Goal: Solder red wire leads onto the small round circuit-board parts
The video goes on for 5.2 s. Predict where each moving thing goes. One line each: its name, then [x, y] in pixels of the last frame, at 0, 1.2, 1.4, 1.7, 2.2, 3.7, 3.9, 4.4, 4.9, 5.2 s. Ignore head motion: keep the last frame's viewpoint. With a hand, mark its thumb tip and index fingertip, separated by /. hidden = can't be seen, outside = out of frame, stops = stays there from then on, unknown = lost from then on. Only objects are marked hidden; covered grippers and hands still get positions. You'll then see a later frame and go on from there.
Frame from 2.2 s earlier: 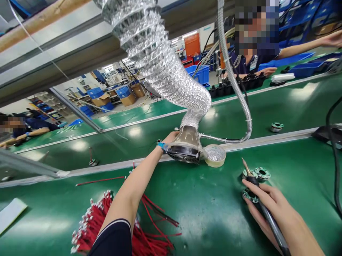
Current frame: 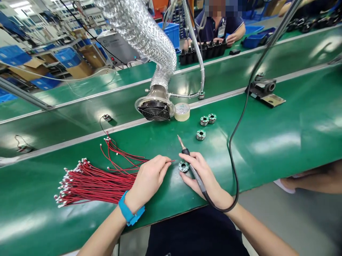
grey soldering iron: [196, 174] [233, 184] [234, 184] [232, 183] [235, 183] hidden [226, 180] [219, 174] [212, 152] [211, 151]
round circuit-board part: [184, 166] [215, 148] [218, 146] [221, 145] [232, 143] hidden [106, 126] [58, 130] stops
red wire lead: [169, 161] [172, 159] [173, 159] [175, 159] [177, 159] hidden hidden [58, 115] stops
left hand: [170, 164]/[171, 165] [185, 163]/[184, 169] [185, 164]/[184, 169] [184, 163]/[184, 169] [184, 164]/[183, 169] [110, 124]/[111, 125] [112, 125]/[116, 124] [116, 165]/[118, 161] [112, 162]/[112, 165] [118, 161]/[118, 164]
right hand: [183, 171]/[179, 155] [214, 171]/[204, 173] [215, 171]/[204, 173] [214, 171]/[204, 171] [215, 171]/[206, 170] unknown

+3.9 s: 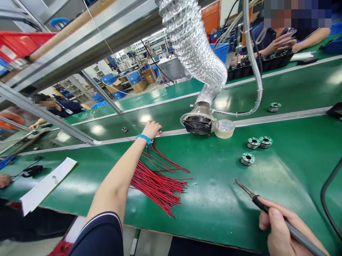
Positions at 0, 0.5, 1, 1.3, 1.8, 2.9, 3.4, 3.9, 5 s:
grey soldering iron: [289, 228] [277, 215] [266, 183] [264, 182] [251, 175] [241, 184] [228, 178] [241, 185] [266, 206]
round circuit-board part: [159, 132] [143, 133] stops
round circuit-board part: [247, 159] [247, 159] [247, 159] [246, 160] hidden [219, 166] [218, 166] [213, 172] [213, 171]
red wire lead: hidden hidden hidden hidden hidden hidden [208, 163] [180, 172] [185, 170]
left hand: [159, 130]/[162, 130] [158, 164]/[159, 161] [155, 161]/[155, 164] [160, 162]/[159, 164] [169, 143]/[167, 140] [206, 166]/[204, 159] [204, 162]/[204, 165] [215, 168]/[212, 173] [212, 168]/[210, 172]
right hand: [270, 208]/[262, 200] [260, 200]/[254, 189] [250, 164]/[249, 153] [250, 166]/[247, 154] [242, 164]/[240, 150] [226, 173]/[224, 158] [219, 170]/[213, 154] [225, 174]/[220, 160] [244, 186]/[232, 181]

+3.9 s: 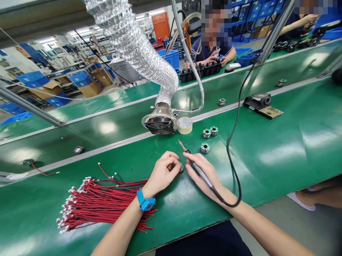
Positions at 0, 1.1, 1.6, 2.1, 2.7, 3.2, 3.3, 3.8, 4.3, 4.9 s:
grey soldering iron: [201, 173] [219, 184] [219, 184] [222, 185] [222, 121] [199, 111] [198, 111] [219, 112] [233, 167] [185, 177]
round circuit-board part: [180, 169] [182, 165] [184, 164] [187, 164] [181, 162] [124, 120] [123, 118] [96, 143] stops
round circuit-board part: [189, 111] [189, 111] [189, 111] [189, 111] [189, 111] [189, 111] [189, 111] [134, 130] [175, 167] [175, 167]
round circuit-board part: [222, 102] [222, 102] [222, 102] [222, 102] [222, 102] [188, 112] [187, 112] [202, 114] [215, 158] [206, 162]
red wire lead: [143, 181] [152, 175] [154, 175] [157, 174] [150, 173] [101, 110] [97, 111] [87, 154] stops
left hand: [181, 165]/[179, 170] [179, 165]/[178, 169] [179, 165]/[178, 170] [179, 165]/[178, 170] [182, 172]/[180, 164] [127, 133]/[125, 132] [125, 130]/[123, 128] [141, 135]/[140, 129] [177, 180]/[172, 168] [164, 166]/[164, 168]
right hand: [189, 167]/[183, 156] [203, 173]/[195, 173] [202, 173]/[194, 171] [206, 171]/[197, 170] [207, 114]/[205, 109] [188, 114]/[185, 105] [186, 114]/[183, 106] [204, 113]/[205, 104] [217, 161]/[214, 147] [180, 171]/[166, 159]

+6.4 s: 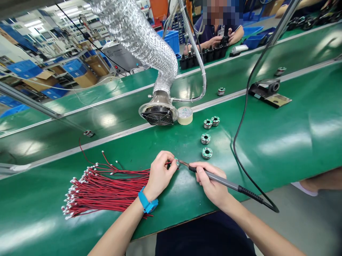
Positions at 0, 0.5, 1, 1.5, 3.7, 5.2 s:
grey soldering iron: [215, 177] [215, 176] [214, 175] [226, 156] hidden [201, 180]
round circuit-board part: [176, 163] [177, 162] [177, 162] [178, 161] [97, 136] [97, 136]
round circuit-board part: [221, 91] [221, 91] [221, 91] [221, 91] hidden [190, 173]
red wire lead: [145, 171] [149, 169] [150, 168] [153, 165] [86, 127] [86, 127]
left hand: [174, 160]/[174, 165] [176, 160]/[175, 165] [175, 161]/[175, 166] [175, 160]/[174, 167] [65, 168]/[66, 167] [183, 165]/[180, 170]
right hand: [198, 167]/[190, 166] [198, 166]/[189, 165] [197, 165]/[190, 164] [211, 144]/[202, 143] unknown

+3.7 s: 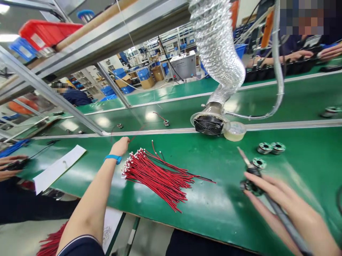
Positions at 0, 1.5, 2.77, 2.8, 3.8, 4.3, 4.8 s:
grey soldering iron: hidden [246, 204] [311, 244] [311, 244] [309, 242] [316, 245] [311, 145]
round circuit-board part: hidden [253, 188] [263, 188] [263, 188] [269, 188] [271, 187] [270, 181]
red wire lead: hidden [244, 174] [242, 173] [242, 173] [244, 173] [245, 172] [238, 163]
left hand: [130, 142]/[130, 142] [226, 179]/[221, 182] [233, 186]/[230, 189] [233, 186]/[229, 189] [233, 185]/[230, 189] [233, 185]/[229, 190] [230, 183]/[228, 188]

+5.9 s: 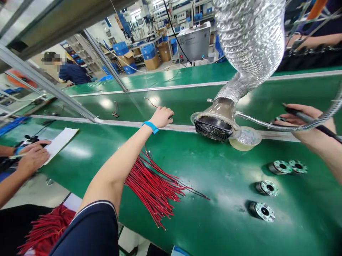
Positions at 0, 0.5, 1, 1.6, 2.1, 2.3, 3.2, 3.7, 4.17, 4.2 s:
grey soldering iron: [313, 122] outside outside [249, 254] [245, 247] outside outside outside outside outside
round circuit-board part: [171, 117] [165, 147] stops
round circuit-board part: [281, 121] [309, 207] [233, 235] [231, 229] [227, 221] [227, 222] [229, 220] stops
red wire lead: [151, 103] [153, 131] stops
red wire lead: hidden hidden [204, 197] [211, 199] [212, 202] [213, 205] [190, 197] stops
left hand: [171, 121]/[173, 118] [208, 201]/[206, 193] [209, 187]/[204, 189] [213, 200]/[219, 203] [219, 208]/[213, 205] [225, 215]/[217, 216] [227, 215]/[224, 222] stops
right hand: [270, 119]/[284, 106] [295, 204]/[325, 181] [231, 237]/[226, 214] [227, 232]/[231, 211] [225, 228]/[228, 205] [242, 234]/[245, 215] outside outside outside/[262, 255] outside/[263, 255]

